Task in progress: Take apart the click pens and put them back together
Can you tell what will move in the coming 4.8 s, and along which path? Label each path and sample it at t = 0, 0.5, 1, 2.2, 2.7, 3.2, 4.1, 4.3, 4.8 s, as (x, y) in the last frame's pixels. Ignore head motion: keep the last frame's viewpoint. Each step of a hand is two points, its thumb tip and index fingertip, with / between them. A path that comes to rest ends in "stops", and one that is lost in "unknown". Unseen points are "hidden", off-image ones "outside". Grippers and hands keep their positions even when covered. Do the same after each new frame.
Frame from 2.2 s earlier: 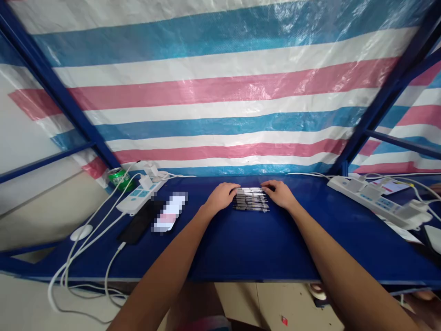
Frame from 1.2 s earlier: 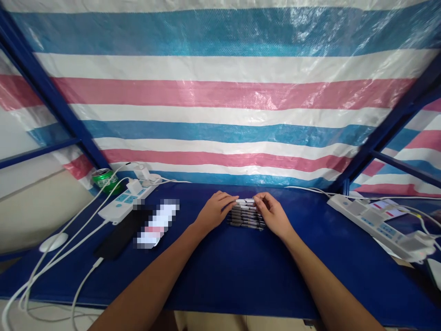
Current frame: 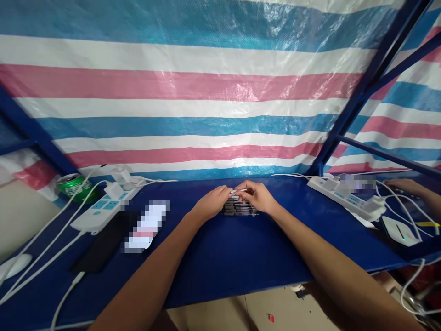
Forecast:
white click pen (barrel): (238, 191) (236, 190) (236, 190) (238, 191) (238, 193) (247, 183) hidden hidden hidden
pen grip section with refill: hidden hidden hidden hidden hidden (226, 188) (201, 190) (197, 190) (195, 198)
left hand: (231, 196)/(233, 196) (224, 193)/(227, 189) (228, 195)/(233, 189) (227, 196)/(231, 192) (228, 197)/(233, 191) (223, 191)/(227, 187) (201, 198)/(198, 188) (198, 199)/(194, 194) (229, 198)/(234, 197)
right hand: (237, 194)/(236, 191) (241, 187)/(243, 189) (242, 184)/(246, 192) (240, 195)/(240, 190) (239, 195)/(238, 194) (249, 185)/(245, 184) (265, 188)/(264, 187) (265, 188)/(265, 186) (250, 194)/(245, 192)

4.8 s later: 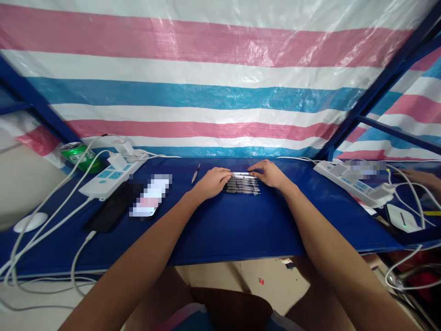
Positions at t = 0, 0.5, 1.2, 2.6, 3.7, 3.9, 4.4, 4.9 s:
white click pen (barrel): (240, 174) (238, 170) (244, 171) (258, 156) (274, 162) (274, 166) hidden hidden
pen grip section with refill: hidden hidden hidden (219, 161) (203, 167) (203, 168) hidden hidden
left hand: (230, 176)/(235, 175) (230, 175)/(231, 168) (230, 173)/(235, 171) (220, 167)/(221, 161) (204, 169)/(206, 163) (203, 169)/(206, 165) (201, 169)/(205, 166) (211, 170)/(212, 164)
right hand: (251, 173)/(247, 172) (248, 169)/(248, 169) (243, 173)/(243, 172) (253, 161)/(255, 154) (272, 165)/(271, 163) (271, 167)/(271, 165) (273, 169)/(271, 169) (264, 170)/(262, 168)

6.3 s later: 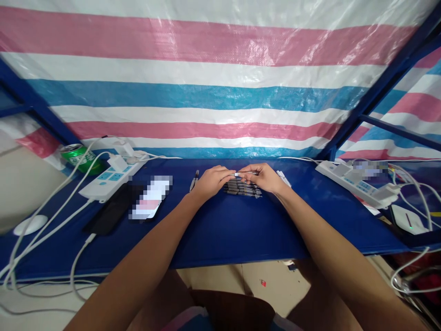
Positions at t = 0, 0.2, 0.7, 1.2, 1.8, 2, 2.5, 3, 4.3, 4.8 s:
white click pen (barrel): (240, 174) (241, 173) (242, 173) (242, 173) (243, 172) (242, 173) (242, 172) (251, 166) (270, 165) (272, 168)
pen grip section with refill: hidden hidden hidden hidden hidden hidden hidden (226, 172) (209, 182) (202, 181)
left hand: (233, 177)/(238, 174) (233, 177)/(238, 174) (231, 178)/(236, 174) (230, 178)/(235, 171) (229, 178)/(235, 170) (228, 177)/(236, 170) (229, 175)/(237, 171) (227, 174)/(231, 171) (214, 174)/(211, 164) (199, 157)/(196, 160)
right hand: (242, 176)/(239, 177) (242, 177)/(239, 174) (243, 176)/(243, 176) (244, 174)/(245, 174) (244, 174)/(244, 174) (245, 174)/(245, 174) (244, 172)/(243, 171) (248, 171)/(249, 167) (264, 168)/(267, 164) (255, 169)/(256, 169)

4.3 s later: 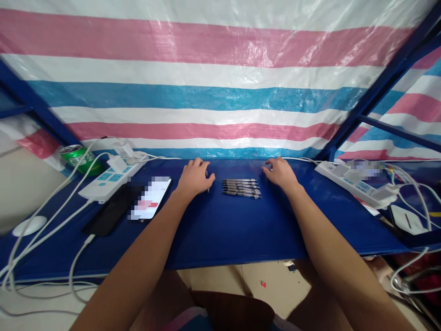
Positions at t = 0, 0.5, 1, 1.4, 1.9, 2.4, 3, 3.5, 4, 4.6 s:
black click pen (barrel): (240, 180) (240, 180) (242, 181) (241, 174) (241, 174) (241, 174) (250, 166) (263, 163) (268, 171) (270, 176)
pen grip section with refill: hidden hidden hidden hidden hidden hidden (225, 172) (210, 168) (210, 174) (202, 177)
left hand: (213, 175)/(210, 164) (198, 158)/(195, 160) (231, 182)/(237, 178) (232, 179)/(236, 174) (233, 178)/(237, 176) (232, 178)/(235, 176) (225, 174)/(229, 173) (214, 174)/(213, 160) (212, 177)/(207, 162) (235, 187)/(241, 187)
right hand: (264, 169)/(266, 164) (254, 170)/(255, 170) (246, 182)/(243, 183) (243, 176)/(239, 175) (241, 176)/(239, 175) (241, 178)/(240, 176) (250, 169)/(245, 165) (260, 167)/(258, 164) (267, 168)/(268, 167) (269, 171)/(267, 168)

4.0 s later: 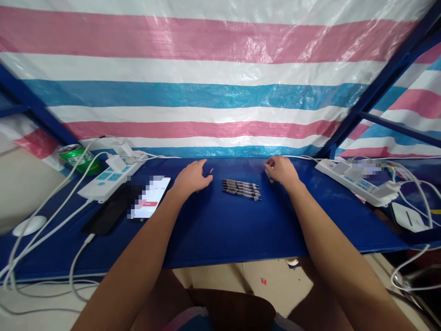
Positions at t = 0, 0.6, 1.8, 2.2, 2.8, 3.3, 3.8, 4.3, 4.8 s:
black click pen (barrel): (240, 182) (243, 183) (242, 172) (242, 172) (257, 161) (263, 161) (264, 165) (267, 169) hidden
pen grip section with refill: hidden hidden hidden hidden (220, 164) (208, 164) (207, 170) (205, 175) (205, 175)
left hand: (212, 176)/(207, 161) (235, 186)/(241, 186) (231, 175)/(235, 174) (231, 176)/(236, 174) (222, 170)/(222, 167) (210, 174)/(212, 154) (215, 169)/(214, 162) (237, 191)/(241, 189) (234, 185)/(239, 189)
right hand: (267, 166)/(268, 166) (269, 169)/(267, 167) (241, 177)/(242, 172) (241, 176)/(239, 173) (253, 163)/(251, 159) (258, 164)/(256, 159) (260, 168)/(261, 164) (263, 169)/(264, 165) (242, 184)/(240, 184)

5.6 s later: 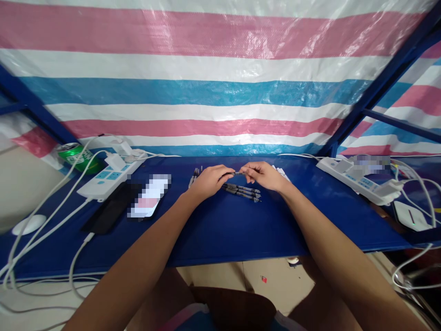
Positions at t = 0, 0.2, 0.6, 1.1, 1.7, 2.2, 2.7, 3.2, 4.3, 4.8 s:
black click pen (barrel): (243, 172) (243, 171) (244, 171) (256, 161) (263, 166) hidden hidden hidden hidden hidden
black click pen (barrel): (243, 188) (243, 188) (243, 188) (243, 188) (243, 188) (245, 187) (240, 184) (245, 173) (245, 172) (262, 167)
left hand: (232, 176)/(237, 174) (231, 175)/(236, 173) (231, 175)/(236, 174) (223, 169)/(223, 163) (219, 171)/(218, 160) (228, 177)/(229, 172) (235, 187)/(241, 183) (234, 178)/(238, 177) (231, 176)/(236, 174) (222, 169)/(222, 166)
right hand: (242, 172)/(241, 177) (242, 174)/(241, 174) (242, 177)/(238, 173) (251, 164)/(250, 156) (260, 170)/(258, 167) (244, 191)/(243, 186) (241, 187)/(245, 189) (241, 176)/(243, 175) (242, 174)/(241, 172) (254, 160)/(254, 153)

